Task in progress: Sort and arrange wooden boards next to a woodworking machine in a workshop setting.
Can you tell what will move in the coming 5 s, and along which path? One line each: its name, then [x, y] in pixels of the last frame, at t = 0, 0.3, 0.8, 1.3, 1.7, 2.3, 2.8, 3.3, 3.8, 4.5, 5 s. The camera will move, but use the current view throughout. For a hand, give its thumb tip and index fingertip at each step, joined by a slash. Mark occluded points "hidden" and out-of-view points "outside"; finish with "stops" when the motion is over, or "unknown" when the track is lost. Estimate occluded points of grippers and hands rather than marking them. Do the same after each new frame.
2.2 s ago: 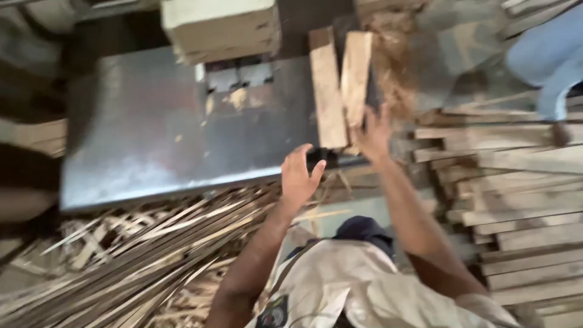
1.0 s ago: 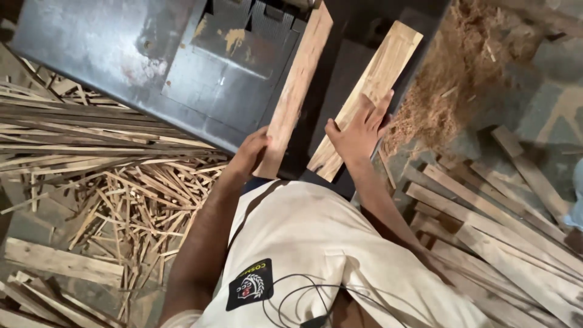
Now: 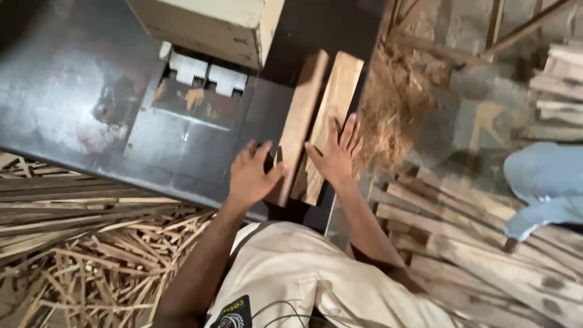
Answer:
brownish wooden board: [299, 126] [300, 124] [288, 115] [299, 117] [300, 122] [305, 112] [314, 121] stops
light streaked wooden board: [332, 126] [328, 129] [327, 125] [325, 126] [327, 126] [334, 119] [345, 127] [352, 127] [357, 126] [348, 129] [345, 138]
left hand: [282, 167]/[267, 146] [301, 180]/[275, 140] [277, 150]/[262, 124] [297, 154]/[276, 127] [298, 162]/[279, 130] [293, 170]/[278, 136] [277, 186]/[279, 166] [275, 191]/[278, 178] [277, 190]/[280, 177] unknown
right hand: [308, 146]/[333, 118] [315, 144]/[327, 118] [322, 139]/[349, 114] [326, 132]/[344, 114] [331, 133]/[346, 118] [336, 127]/[352, 110] [304, 169]/[320, 144] [315, 171]/[332, 154] [318, 172]/[333, 157] [300, 181]/[308, 165] [302, 186]/[307, 175]

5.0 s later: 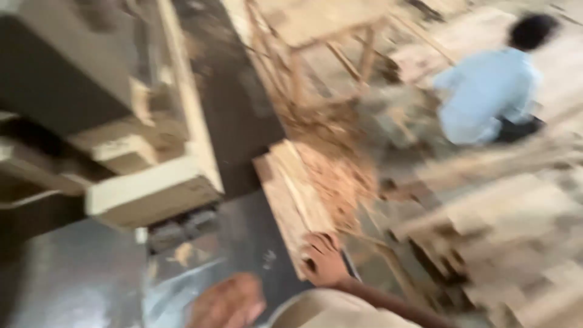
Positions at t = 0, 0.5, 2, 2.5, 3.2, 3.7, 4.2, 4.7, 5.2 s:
light streaked wooden board: [306, 200] [315, 202] [303, 190] [300, 181] [297, 187] [278, 182] [277, 184] [291, 187] [296, 183]
wide tan wooden board: hidden hidden [196, 262] [196, 262] [196, 262] [206, 281] [202, 289] [219, 275] [217, 314]
right hand: [304, 261]/[301, 249] [321, 249]/[328, 224] [314, 242]/[318, 220] [311, 233]/[315, 210] [304, 231]/[306, 209] [300, 230]/[298, 210] [297, 229]/[298, 210] [305, 234]/[306, 214] [307, 235]/[311, 215]

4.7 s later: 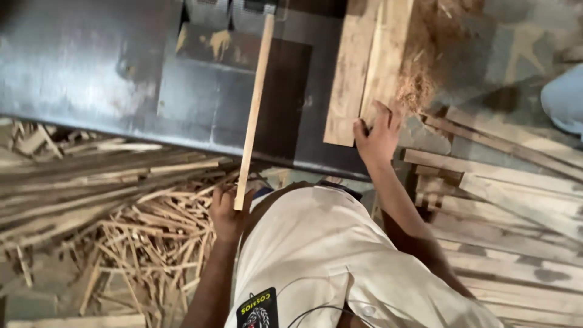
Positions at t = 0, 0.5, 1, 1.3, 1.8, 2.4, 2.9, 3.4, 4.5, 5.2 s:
light streaked wooden board: [385, 59] [395, 59] [396, 62] [404, 75] hidden hidden hidden hidden hidden hidden
wide tan wooden board: [255, 109] [236, 145] [323, 90] [372, 72] [383, 64] [388, 66] [389, 71] [377, 54] stops
narrow pale wooden slat: hidden hidden hidden hidden hidden hidden [287, 40] [287, 40] [197, 146] [199, 149]
left hand: [252, 192]/[240, 190] [217, 224]/[202, 205] [266, 168]/[270, 149] [335, 126]/[338, 110] [355, 158]/[343, 106] [353, 165]/[355, 108] [353, 164]/[358, 112] [355, 162]/[356, 106] [220, 190]/[212, 181] [229, 199]/[204, 179]
right hand: [359, 121]/[378, 101] [360, 123]/[380, 105] [364, 128]/[381, 112] [384, 131]/[415, 113] [374, 125]/[402, 106] [374, 129]/[401, 106] [375, 132]/[406, 109] [376, 132]/[399, 107] [382, 111]/[409, 90] [390, 104]/[420, 84]

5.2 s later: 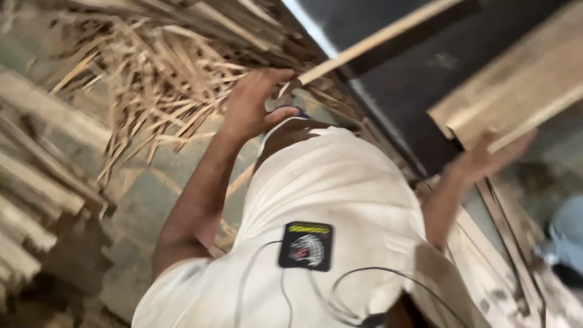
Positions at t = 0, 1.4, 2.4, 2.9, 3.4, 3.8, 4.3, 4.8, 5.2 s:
narrow pale wooden slat: [378, 38] [510, 50] [501, 55] stops
pale knotted wooden board: hidden hidden outside outside [361, 1] [374, 57] [408, 48] [466, 32] [481, 31]
left hand: [296, 111]/[291, 73] [418, 123]/[439, 82] [412, 30]/outside [330, 71]/[308, 35] [315, 71]/[314, 74] [265, 106]/[270, 94] [311, 108]/[310, 96] [388, 103]/[391, 62] [400, 117]/[428, 64]
right hand: [490, 128]/[530, 130] [477, 125]/[512, 121] [475, 121]/[510, 118] [475, 119]/[509, 115] [475, 118]/[511, 118] [474, 121]/[510, 120] [470, 126]/[505, 125] stops

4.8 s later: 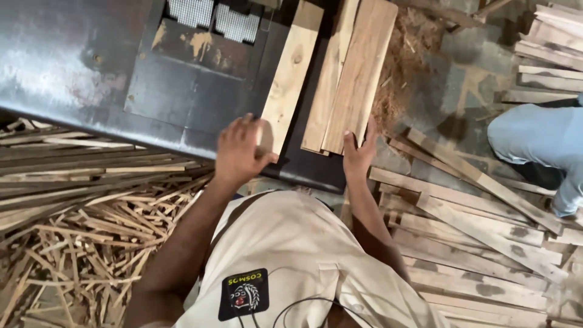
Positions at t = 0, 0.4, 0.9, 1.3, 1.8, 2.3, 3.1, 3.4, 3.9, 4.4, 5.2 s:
pale knotted wooden board: [291, 80] [302, 74] [305, 72] [308, 71] [296, 71] stops
narrow orange-tan wooden slat: hidden [198, 24] [198, 24] [198, 24] [156, 100] [100, 175] [285, 96] [365, 84] [359, 84] [280, 98] [308, 85]
left hand: [274, 150]/[257, 123] [291, 154]/[284, 110] [289, 149]/[293, 111] [288, 145]/[288, 116] [190, 158]/[167, 142] [167, 213]/[155, 206] [243, 176]/[240, 167] [264, 157]/[262, 148] [265, 159]/[263, 149] [268, 149]/[260, 118] [290, 143]/[285, 122]

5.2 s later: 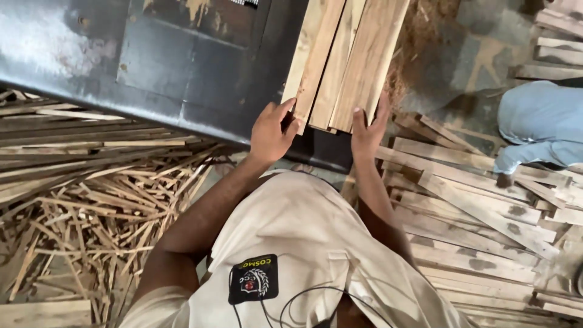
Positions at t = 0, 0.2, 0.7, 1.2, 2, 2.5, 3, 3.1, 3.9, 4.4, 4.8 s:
tan board with dark knot: hidden [217, 7] [217, 7] [212, 49] [221, 86] [315, 81] [372, 61] [370, 62] [371, 53] stops
wide grained wooden board: hidden hidden hidden hidden hidden hidden hidden hidden [212, 6] [217, 25] [198, 84]
left hand: [298, 122]/[293, 100] [303, 132]/[296, 101] [276, 104]/[257, 66] [216, 126]/[183, 100] [198, 171]/[177, 154] [289, 145]/[282, 117] [358, 153]/[359, 101] [354, 159]/[363, 110] [323, 122]/[315, 88] [231, 80]/[204, 52] [208, 156]/[171, 130]
right hand: [363, 108]/[383, 90] [356, 110]/[381, 93] [356, 110]/[379, 95] [353, 108]/[376, 92] [362, 109]/[386, 95] [367, 119]/[389, 100] [386, 119]/[386, 99] [386, 109]/[392, 90] [362, 92]/[385, 68] [370, 89]/[391, 64] [363, 88]/[386, 62]

